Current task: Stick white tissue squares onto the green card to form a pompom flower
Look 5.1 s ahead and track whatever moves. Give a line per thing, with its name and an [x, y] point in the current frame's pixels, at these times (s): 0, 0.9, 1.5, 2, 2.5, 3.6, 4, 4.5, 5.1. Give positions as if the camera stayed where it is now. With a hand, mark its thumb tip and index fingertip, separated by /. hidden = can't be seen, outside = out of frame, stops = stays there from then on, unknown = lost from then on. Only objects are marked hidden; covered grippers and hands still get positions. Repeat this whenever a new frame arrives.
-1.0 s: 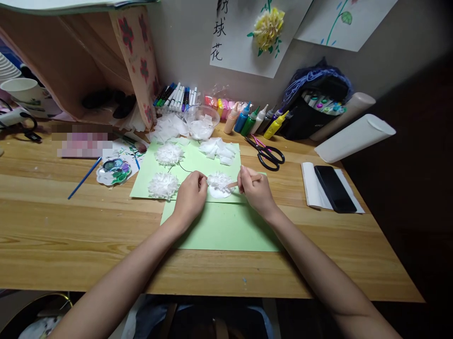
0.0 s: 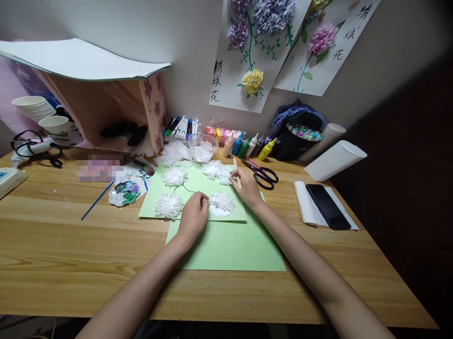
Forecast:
wooden craft stick: [237, 173] [238, 197] [243, 193] [229, 208] [232, 207] [225, 197] stops
white tissue square: [226, 176] [222, 203] [217, 216] [217, 213] [216, 207] stops
left hand: [205, 200]/[209, 202] [222, 202]/[219, 209] [213, 214]/[210, 218] [209, 211]/[208, 214] [208, 204]/[209, 207] [210, 202]/[208, 206] stops
right hand: [231, 179]/[232, 179] [225, 204]/[233, 199] [245, 187]/[237, 195] [226, 204]/[229, 214] [231, 200]/[232, 212] [221, 184]/[224, 199] [221, 185]/[225, 202] [224, 178]/[225, 194] [219, 181]/[223, 198]

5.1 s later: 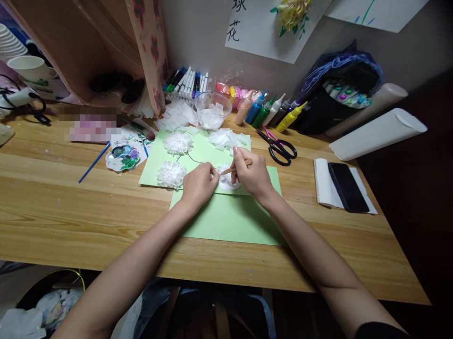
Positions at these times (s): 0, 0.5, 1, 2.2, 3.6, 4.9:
wooden craft stick: [236, 168] [238, 167] [246, 150] [260, 138] [239, 175] [235, 172]
white tissue square: hidden hidden [235, 150] [243, 146] [224, 175] [223, 179]
left hand: [215, 173]/[214, 175] [216, 173]/[214, 176] [211, 168]/[212, 162] [212, 168]/[215, 164] [218, 177]/[218, 180] [217, 175]/[216, 178]
right hand: [232, 148]/[234, 169] [236, 143]/[239, 166] [239, 155]/[241, 155] [247, 142]/[252, 144] [230, 169]/[237, 186] [224, 161]/[236, 178]

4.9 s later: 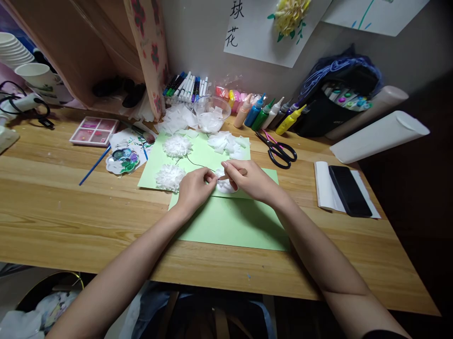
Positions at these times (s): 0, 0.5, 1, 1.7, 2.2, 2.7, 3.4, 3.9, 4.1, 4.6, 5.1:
wooden craft stick: [232, 175] [233, 174] [232, 173] [254, 143] [248, 143] [248, 173] [254, 198] [246, 195] [243, 192] [233, 168] [243, 179]
white tissue square: hidden hidden hidden [242, 151] [236, 143] [229, 182] [227, 186] [228, 186] [227, 185] stops
left hand: [215, 178]/[215, 181] [215, 179]/[215, 181] [215, 179]/[215, 181] [211, 174]/[213, 174] [209, 172]/[214, 170] [226, 176]/[224, 174] [221, 185]/[220, 188] [221, 176]/[217, 180] [209, 167]/[208, 177] stops
right hand: [222, 164]/[233, 182] [224, 159]/[235, 179] [223, 158]/[233, 177] [252, 139]/[248, 145] [241, 148]/[240, 147] [235, 177]/[236, 175] [264, 192]/[252, 205] [250, 190]/[243, 203] [247, 187]/[241, 200] [232, 149]/[232, 169] [246, 163]/[242, 182]

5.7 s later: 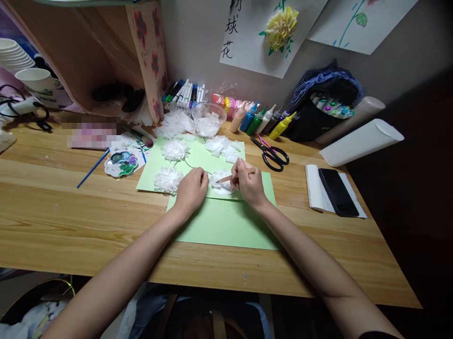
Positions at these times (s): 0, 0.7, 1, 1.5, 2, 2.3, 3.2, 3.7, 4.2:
wooden craft stick: [236, 176] [263, 151] [242, 160] [255, 156] [253, 181] [261, 183] [247, 197] [242, 184] [240, 172]
white tissue square: hidden hidden [231, 153] [238, 156] [228, 183] [228, 195] [227, 189] [224, 187] [224, 185]
left hand: [206, 173]/[204, 183] [205, 174]/[203, 184] [204, 173]/[203, 183] [204, 176]/[204, 186] [226, 185]/[226, 182] [230, 198]/[227, 201] [209, 174]/[210, 176] [206, 175]/[209, 177] [205, 176]/[209, 178]
right hand: [238, 159]/[233, 178] [258, 138]/[249, 149] [234, 162]/[235, 163] [247, 158]/[247, 158] [238, 184]/[243, 184] [259, 179]/[248, 179] [246, 189]/[238, 204] [242, 171]/[238, 193] [239, 153]/[236, 178]

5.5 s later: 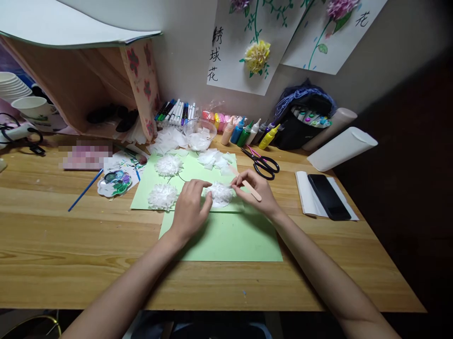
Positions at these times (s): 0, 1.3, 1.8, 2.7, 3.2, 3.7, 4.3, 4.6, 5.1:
wooden craft stick: [247, 185] [230, 201] [223, 188] [224, 191] [244, 170] [242, 174] [239, 188] [237, 193] [243, 183]
white tissue square: [226, 191] [215, 201] [213, 199] [211, 199] hidden hidden hidden hidden hidden
white tissue square: hidden hidden hidden hidden hidden [227, 171] [219, 200] [217, 198] [220, 187]
left hand: [211, 194]/[212, 188] [207, 197]/[206, 201] [207, 196]/[205, 198] [204, 192]/[203, 199] [200, 191]/[202, 198] [200, 191]/[203, 196] [215, 200]/[215, 202] [213, 199]/[215, 198] [213, 191]/[211, 196]
right hand: [234, 187]/[239, 186] [228, 192]/[225, 206] [221, 172]/[220, 190] [220, 177]/[219, 194] [238, 163]/[234, 170] [235, 176]/[235, 175] [226, 199]/[232, 194] [222, 199]/[230, 197] [226, 186]/[235, 186]

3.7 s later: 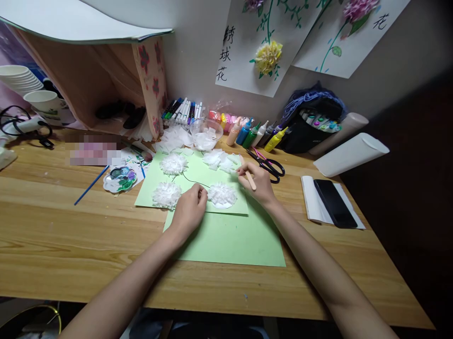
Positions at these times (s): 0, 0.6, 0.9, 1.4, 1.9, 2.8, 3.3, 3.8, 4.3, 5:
wooden craft stick: [248, 175] [245, 190] [243, 195] [249, 185] [256, 184] [257, 207] [259, 204] [256, 209] [249, 190] [253, 196]
white tissue square: [233, 171] [224, 201] [222, 199] [226, 188] [235, 185] [228, 210] [233, 203] [234, 203] [235, 198] hidden
left hand: [205, 191]/[207, 196] [220, 201]/[220, 203] [218, 199]/[219, 198] [219, 192]/[216, 196] [211, 162]/[212, 162] [226, 206]/[226, 207] [229, 199]/[228, 202] [229, 196]/[228, 197] [205, 186]/[210, 188] [205, 187]/[211, 190]
right hand: [241, 177]/[241, 177] [231, 201]/[237, 195] [228, 200]/[235, 199] [232, 187]/[240, 187] [241, 185]/[248, 187] [260, 196]/[247, 212] [264, 194]/[250, 209] [256, 202]/[247, 215] [246, 174]/[244, 196] [252, 182]/[245, 202]

